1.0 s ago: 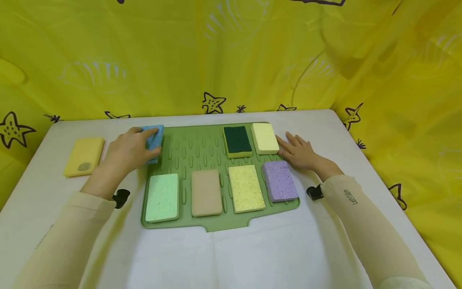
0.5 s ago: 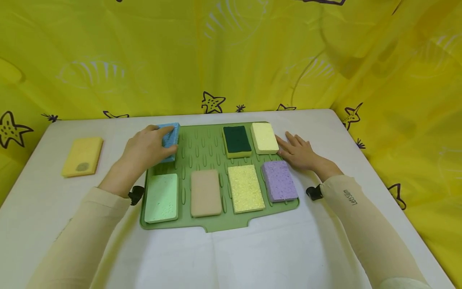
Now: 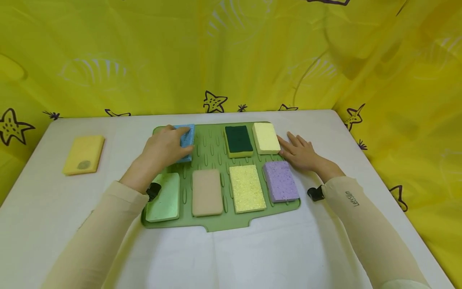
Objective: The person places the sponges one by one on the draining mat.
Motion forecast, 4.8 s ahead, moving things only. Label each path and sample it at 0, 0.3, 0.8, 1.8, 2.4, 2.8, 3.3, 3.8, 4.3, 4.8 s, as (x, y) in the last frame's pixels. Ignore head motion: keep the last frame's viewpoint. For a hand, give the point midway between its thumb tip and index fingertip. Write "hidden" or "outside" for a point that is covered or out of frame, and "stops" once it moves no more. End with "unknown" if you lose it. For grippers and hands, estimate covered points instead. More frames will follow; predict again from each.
blue sponge: (181, 143) (188, 143) (197, 143) (204, 145) stops
left hand: (192, 136) (199, 137) (209, 137) (219, 141) (208, 132) (187, 127) (159, 131) (117, 137) (96, 149) (90, 154)

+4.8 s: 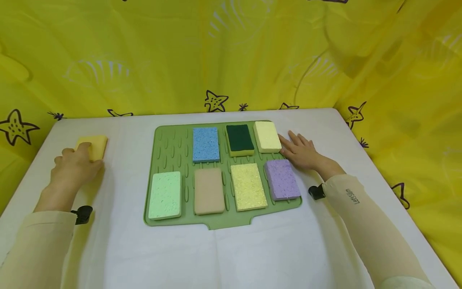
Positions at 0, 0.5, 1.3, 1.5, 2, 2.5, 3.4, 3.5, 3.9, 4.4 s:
golden yellow sponge with a round gray mark: (87, 154) (87, 154) (103, 151) (108, 149) (125, 143) (140, 143) (157, 142) (159, 142) (166, 144) (170, 146)
left hand: (94, 153) (94, 154) (110, 150) (114, 148) (129, 142) (144, 139) (163, 140) (165, 140) (175, 143) (180, 153)

